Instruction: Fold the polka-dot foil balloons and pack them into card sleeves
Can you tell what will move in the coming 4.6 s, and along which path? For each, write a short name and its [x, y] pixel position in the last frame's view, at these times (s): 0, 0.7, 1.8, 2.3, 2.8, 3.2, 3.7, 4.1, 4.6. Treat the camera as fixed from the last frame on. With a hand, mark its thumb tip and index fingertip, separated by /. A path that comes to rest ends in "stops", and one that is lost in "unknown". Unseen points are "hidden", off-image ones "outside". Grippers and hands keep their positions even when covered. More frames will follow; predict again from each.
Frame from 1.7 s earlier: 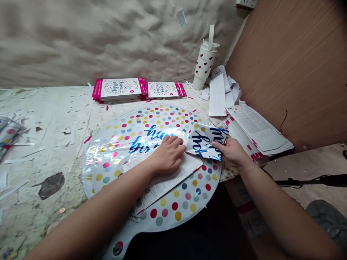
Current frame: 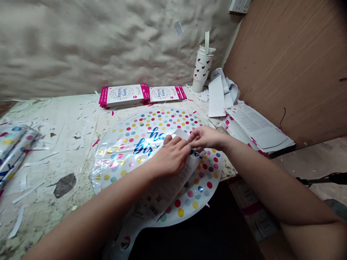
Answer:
white and pink card sleeve: [172, 177] [174, 139] [184, 184] [168, 167] [172, 174] [158, 163] [159, 158] [154, 159] [157, 157]
left hand: [186, 156]/[187, 156] [158, 157]/[141, 125] [156, 176]/[159, 191] [133, 168]/[138, 181] [126, 199]/[93, 170] [141, 206]/[153, 195] [137, 191]/[146, 184] [139, 188]/[142, 190] [139, 186]/[143, 188]
right hand: [188, 149]/[190, 146] [182, 151]/[180, 137] [165, 165]/[161, 168] [201, 165]/[201, 167] [170, 172]/[157, 168] [172, 193]/[162, 190] [173, 181]/[160, 176] [154, 192]/[145, 183] [153, 184]/[152, 188]

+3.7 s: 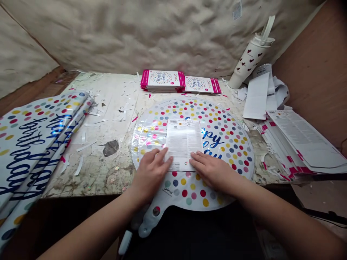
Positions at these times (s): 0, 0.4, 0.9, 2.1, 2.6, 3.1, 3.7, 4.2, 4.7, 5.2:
white and pink card sleeve: [184, 144] [182, 145] [185, 143] [203, 84] stops
polka-dot foil balloon: [206, 143] [206, 143] [206, 143] [206, 143] [196, 146] [197, 147] [199, 149] [198, 144] [201, 143] [205, 145]
left hand: [169, 168]/[176, 165] [174, 166]/[176, 168] [177, 163]/[178, 167] [191, 192]/[200, 185] [202, 189]/[192, 185] [186, 177]/[186, 175] [182, 179]/[190, 173] [177, 205]/[172, 202] [155, 170]/[162, 175] [189, 184]/[195, 183]
right hand: [199, 169]/[188, 161] [190, 173]/[181, 162] [190, 165]/[188, 168] [203, 99]/[204, 99] [228, 211]/[214, 174] [211, 174]/[211, 174] [195, 181]/[200, 181] [213, 145]/[216, 150] [212, 178]/[214, 154] [225, 157]/[225, 146]

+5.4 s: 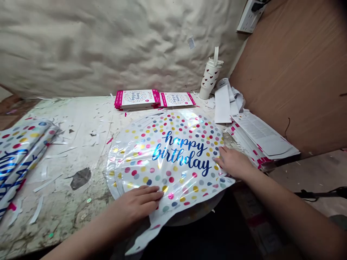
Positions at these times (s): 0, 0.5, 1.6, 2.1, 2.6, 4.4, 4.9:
polka-dot foil balloon: [173, 159] [171, 151] [173, 161] [174, 139] [175, 135] [157, 128] [155, 141]
left hand: [150, 208]/[162, 209] [149, 196]/[160, 187] [135, 194]/[153, 175] [138, 149]/[137, 155] [136, 138]/[131, 146] unknown
right hand: [214, 158]/[215, 147] [222, 171]/[214, 156] [226, 161]/[216, 157] [226, 162]/[215, 147] [215, 136]/[219, 141] [142, 155]/[146, 136] [138, 172]/[136, 154]

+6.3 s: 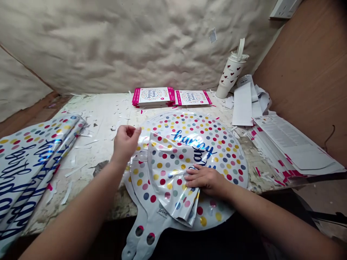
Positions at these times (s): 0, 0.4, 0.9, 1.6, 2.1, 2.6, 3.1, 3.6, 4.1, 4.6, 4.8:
polka-dot foil balloon: [175, 173] [174, 175] [175, 173] [183, 178] [182, 166] [173, 160] [172, 161] [181, 185] [176, 159] [172, 158] [173, 155]
left hand: [148, 133]/[149, 136] [162, 135]/[165, 142] [150, 138]/[153, 130] [198, 161]/[205, 150] [185, 173]/[189, 155] [183, 188]/[182, 164] [179, 183]/[177, 162] [174, 193]/[187, 182] [168, 162]/[163, 172] [166, 158]/[160, 164] [156, 154]/[154, 169]
right hand: [193, 186]/[186, 188] [194, 186]/[186, 188] [194, 186]/[186, 186] [203, 190]/[192, 189] [202, 160]/[203, 169] [198, 146]/[197, 153] [194, 176]/[188, 170] [196, 189]/[185, 177] [189, 155]/[189, 163] [180, 171]/[170, 161] [181, 168]/[172, 159]

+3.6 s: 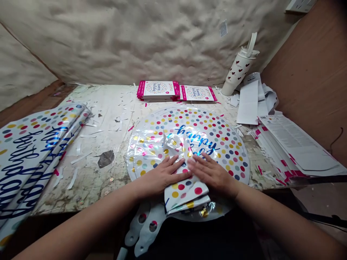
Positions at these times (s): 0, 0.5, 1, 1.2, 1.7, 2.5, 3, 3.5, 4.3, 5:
polka-dot foil balloon: [183, 177] [179, 152] [175, 151] [176, 148] [179, 152] [231, 217] [206, 174] [233, 154] [231, 158] [230, 156]
white and pink card sleeve: [299, 143] [299, 143] [299, 143] [299, 143] [299, 143] [224, 132] [179, 187] [199, 172] [192, 178] [194, 178]
left hand: [176, 185]/[190, 175] [171, 155]/[166, 164] [170, 151]/[163, 156] [160, 146]/[158, 160] [179, 157]/[177, 158] [208, 218]/[214, 227] [198, 173]/[194, 169] [201, 166]/[204, 166] [216, 168]/[215, 165] [217, 166]/[216, 165]
right hand: [198, 182]/[188, 169] [192, 149]/[192, 157] [183, 164]/[173, 154] [184, 161]/[175, 152] [188, 178]/[181, 161] [238, 152]/[224, 139] [212, 174]/[207, 170] [237, 156]/[237, 150] [236, 164]/[232, 158] [222, 152]/[222, 151]

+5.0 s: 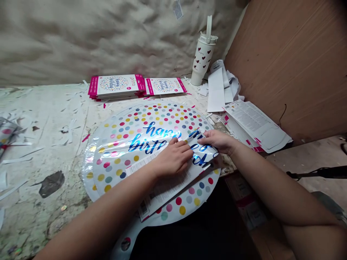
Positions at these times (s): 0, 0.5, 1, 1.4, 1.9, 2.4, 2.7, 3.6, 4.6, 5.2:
polka-dot foil balloon: [201, 149] [186, 134] [165, 133] hidden hidden hidden hidden hidden hidden hidden
white and pink card sleeve: [165, 181] [166, 182] [175, 134] [166, 172] [174, 193] [175, 189] [149, 165] [145, 156] [135, 155] [133, 155]
left hand: [188, 162]/[188, 161] [185, 157]/[186, 158] [157, 148]/[145, 113] [149, 160]/[152, 158] [155, 168]/[152, 184] [156, 164]/[155, 184] [127, 165]/[130, 171] [145, 190]/[150, 185] [138, 174]/[138, 175] [130, 175]/[143, 181]
right hand: [192, 146]/[193, 145] [190, 152]/[192, 153] [188, 149]/[183, 135] [184, 118]/[181, 132] [159, 163]/[159, 166] [163, 163]/[160, 166] [209, 156]/[206, 154] [164, 180]/[163, 179] [151, 187]/[141, 178] [146, 173]/[144, 178]

